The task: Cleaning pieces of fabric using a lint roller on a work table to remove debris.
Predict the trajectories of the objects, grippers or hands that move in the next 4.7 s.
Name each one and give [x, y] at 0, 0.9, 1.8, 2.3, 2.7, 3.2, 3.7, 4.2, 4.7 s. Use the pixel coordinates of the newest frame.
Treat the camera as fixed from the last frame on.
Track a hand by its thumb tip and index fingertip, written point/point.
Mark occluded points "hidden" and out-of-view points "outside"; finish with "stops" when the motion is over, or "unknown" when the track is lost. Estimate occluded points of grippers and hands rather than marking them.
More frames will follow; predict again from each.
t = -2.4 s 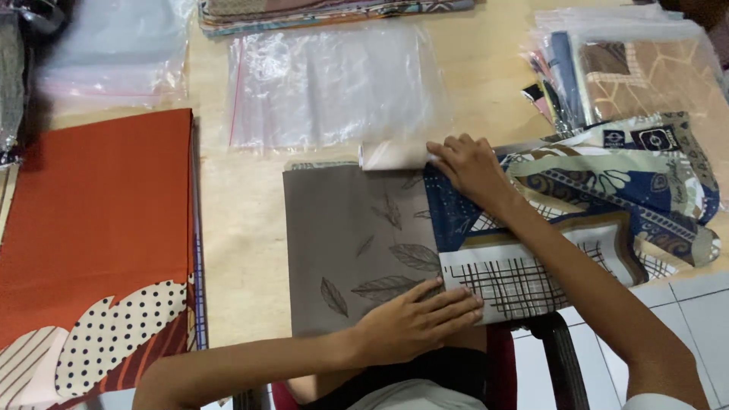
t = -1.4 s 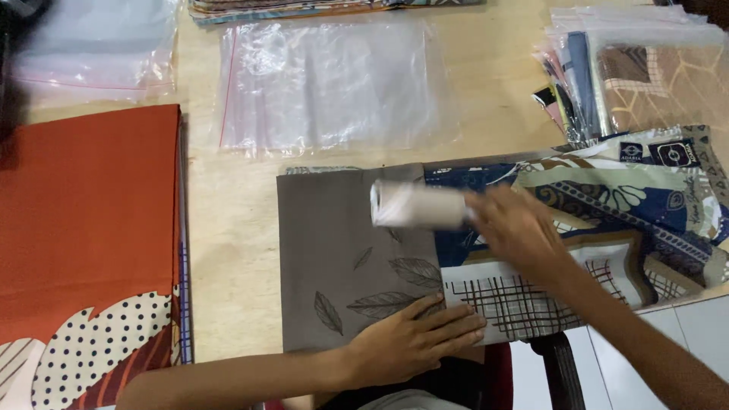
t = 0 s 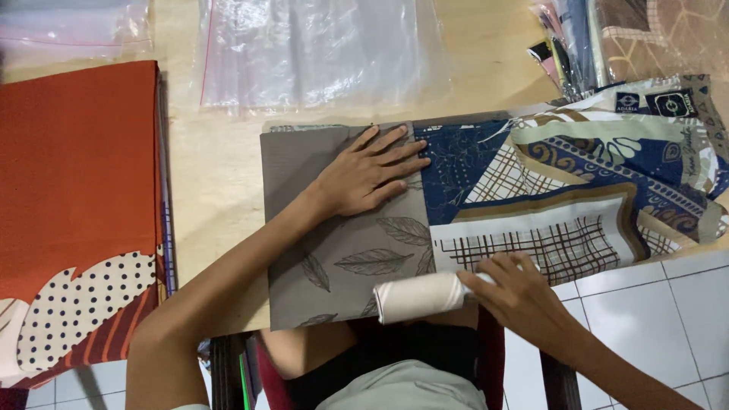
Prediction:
white lint roller: [424, 296] [418, 331] [502, 161] [401, 135] [389, 94] [226, 181] [198, 172] [129, 175] [150, 159]
grey leaf and navy patterned fabric stack: [473, 205] [473, 205] [473, 205] [473, 205] [473, 205] [472, 203] [446, 209] [423, 215] [431, 209]
left hand: [406, 185]/[430, 161] [406, 185]/[430, 161] [453, 320]/[492, 282] [442, 316]/[489, 297] [447, 336]/[487, 291] [276, 285]/[254, 290] [235, 295]/[226, 294] [191, 300]/[188, 285] [275, 303]/[249, 263]
right hand: [471, 287]/[462, 276] [467, 325]/[454, 305] [543, 195]/[542, 181] [437, 140]/[433, 125] [415, 122]/[422, 82] [274, 149]/[250, 151] [236, 146]/[227, 155] [185, 140]/[169, 148] [233, 141]/[202, 129]

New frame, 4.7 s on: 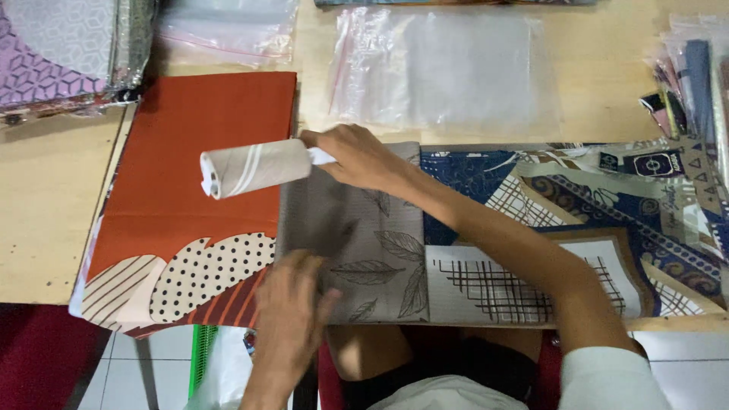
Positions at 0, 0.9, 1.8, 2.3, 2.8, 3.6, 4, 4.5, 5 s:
white lint roller: [262, 166] [311, 200] [320, 185] [306, 209] [388, 202] [487, 152] [708, 173] outside [707, 268]
grey leaf and navy patterned fabric stack: [478, 236] [475, 231] [475, 231] [475, 231] [475, 231] [475, 231] [475, 231] [465, 240] [460, 242]
left hand: [337, 296]/[322, 258] [420, 337]/[435, 293] [339, 303]/[350, 261] [342, 303]/[353, 264] [418, 353]/[427, 311] [434, 359]/[453, 305] [466, 273]/[471, 230] [626, 157]/[632, 132] [678, 160]/[693, 135]
right hand: [322, 159]/[302, 147] [364, 210]/[351, 188] [364, 197]/[361, 187] [354, 215]/[342, 204] [440, 226]/[429, 214] [500, 194]/[526, 169] [717, 212]/outside outside [722, 318]/outside

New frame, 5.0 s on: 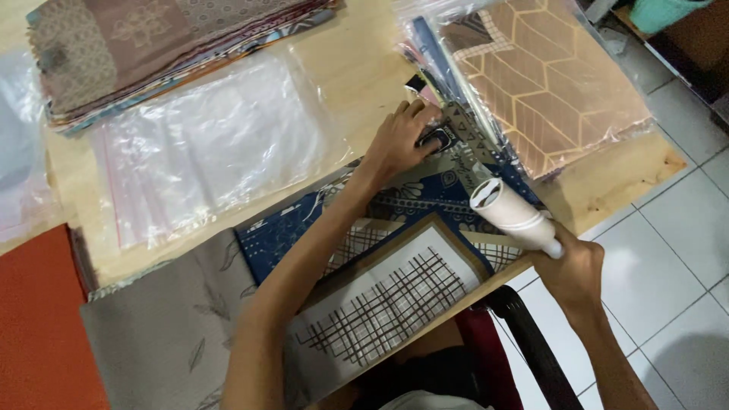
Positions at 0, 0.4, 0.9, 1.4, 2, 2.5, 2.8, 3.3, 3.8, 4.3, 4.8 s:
white lint roller: [514, 215] [520, 222] [553, 208] [535, 207] [547, 178] [559, 191] [545, 204] [550, 201] [567, 193] [496, 253] [475, 201]
left hand: [442, 143]/[441, 118] [476, 164]/[457, 130] [431, 123]/[428, 119] [440, 135]/[440, 129] [450, 110]/[447, 105] [445, 113]/[444, 111] [447, 113]/[450, 106] [455, 116]/[450, 119] [421, 156]/[417, 141] [468, 273]/[468, 218] [420, 265]/[409, 215]
right hand: [541, 252]/[540, 220] [542, 252]/[551, 218] [552, 236]/[569, 246] [551, 236]/[555, 222] [545, 219]/[557, 225] [550, 232]/[556, 231] [563, 241]/[567, 233] [561, 238]/[566, 234] [567, 245]/[590, 234] [500, 328]/[525, 309] [471, 276]/[452, 279]

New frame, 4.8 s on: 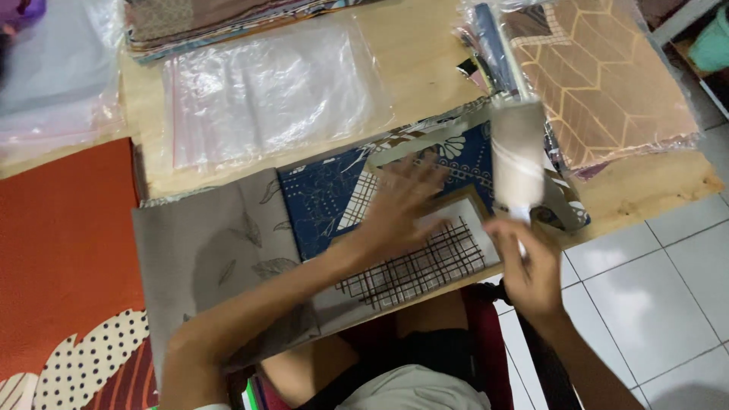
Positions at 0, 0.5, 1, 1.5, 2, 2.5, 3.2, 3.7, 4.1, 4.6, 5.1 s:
white lint roller: [518, 159] [442, 100] [273, 248] [248, 179] [304, 193] [300, 235] [349, 302] [336, 319] [486, 258] [330, 201] [420, 133]
left hand: [451, 219]/[450, 168] [379, 217]/[361, 166] [328, 359]/[328, 302] [320, 359]/[317, 302] [236, 277]/[267, 242] [261, 261]/[274, 235] [284, 312]/[274, 270] [292, 312]/[281, 269] [294, 310]/[284, 267] [275, 235]/[256, 190] [278, 213]/[264, 171]
right hand: [501, 231]/[482, 231] [457, 151]/[444, 142] [329, 260]/[321, 235] [292, 183]/[284, 166] [334, 249]/[342, 224] [301, 329]/[301, 310] [362, 375]/[353, 378] [358, 404]/[349, 396] [484, 323]/[473, 328] [357, 256]/[352, 241] [423, 185]/[417, 187]

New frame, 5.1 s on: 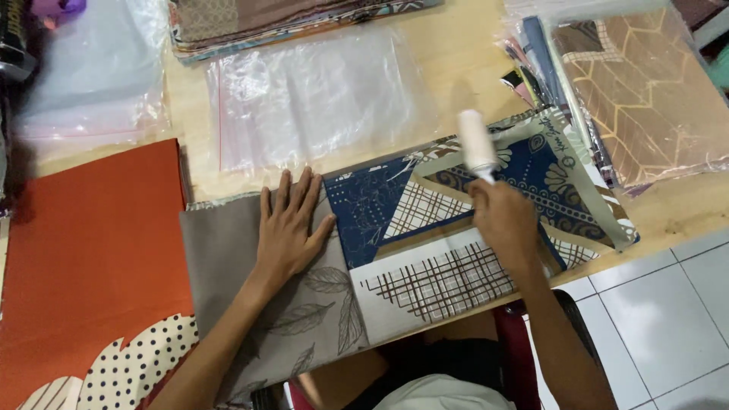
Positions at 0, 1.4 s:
white lint roller: [477, 143] [515, 244]
left hand: [334, 219]/[321, 176] [347, 235]/[346, 195]
right hand: [479, 195]/[470, 197] [511, 301]/[501, 291]

